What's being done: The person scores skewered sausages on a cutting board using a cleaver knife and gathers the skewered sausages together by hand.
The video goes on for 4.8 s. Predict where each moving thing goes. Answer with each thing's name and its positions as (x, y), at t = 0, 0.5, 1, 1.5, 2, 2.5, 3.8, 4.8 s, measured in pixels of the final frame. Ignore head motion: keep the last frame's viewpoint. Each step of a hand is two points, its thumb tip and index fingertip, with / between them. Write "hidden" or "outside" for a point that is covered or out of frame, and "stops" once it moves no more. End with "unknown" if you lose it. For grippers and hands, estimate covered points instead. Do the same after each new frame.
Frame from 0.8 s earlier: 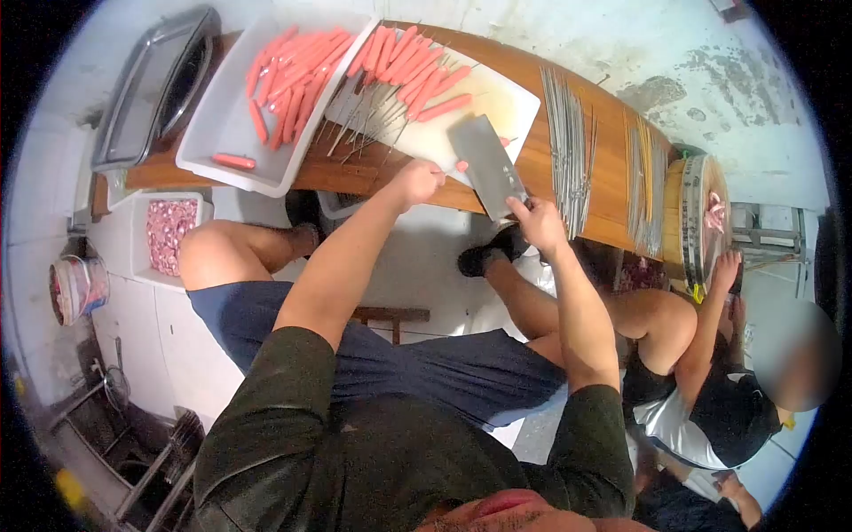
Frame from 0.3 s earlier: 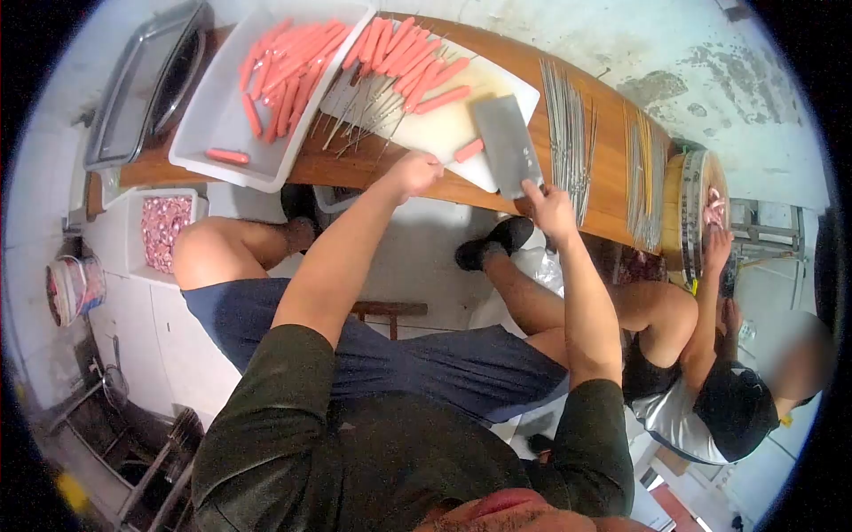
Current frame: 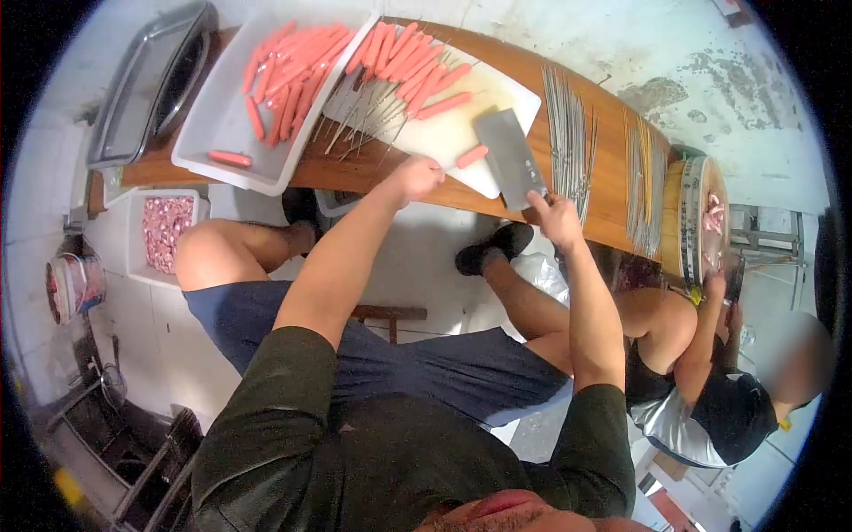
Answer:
cleaver with dark wooden handle: (511, 161) (528, 150) (523, 154) (521, 135) (532, 154) (513, 146) (495, 125) (495, 125)
single skewered sausage: (471, 157) (479, 152) (479, 154) (478, 152) (480, 152) (476, 154) (444, 105) (437, 96)
left hand: (443, 173)/(441, 180) (444, 175)/(442, 183) (444, 174)/(442, 182) (445, 175)/(442, 182) (445, 175)/(442, 182) (445, 174)/(443, 182) (402, 135)/(363, 87) (366, 100)/(348, 82)
right hand: (532, 194)/(541, 207) (541, 184)/(546, 201) (537, 187)/(545, 206) (534, 170)/(540, 187) (543, 191)/(547, 207) (529, 179)/(536, 194) (463, 166)/(481, 150) (424, 184)/(421, 184)

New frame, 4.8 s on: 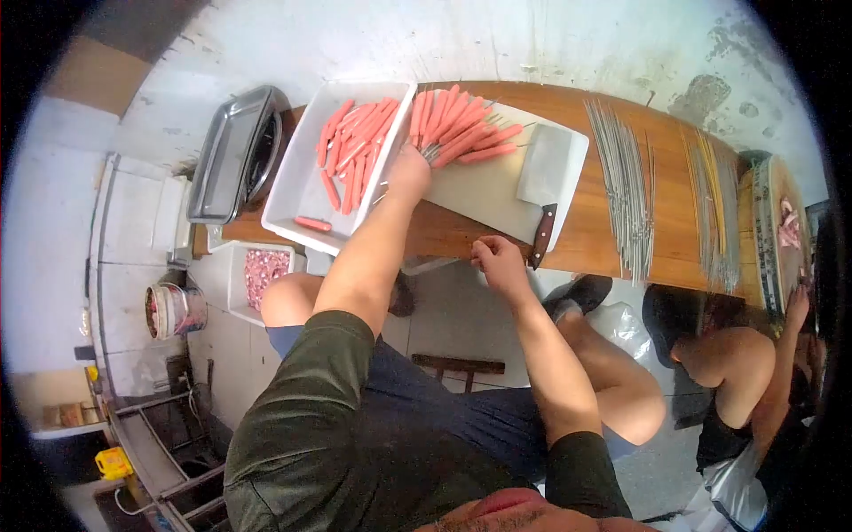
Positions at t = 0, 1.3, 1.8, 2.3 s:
bunch of skewered sausages: (449, 130) (476, 113) (446, 113) (474, 118)
left hand: (423, 168)/(404, 152) (434, 150)/(415, 145) (382, 81)/(375, 75) (451, 68)/(443, 64)
right hand: (476, 244)/(477, 243) (484, 240)/(480, 245) (460, 256)/(460, 258) (457, 259)/(458, 258)

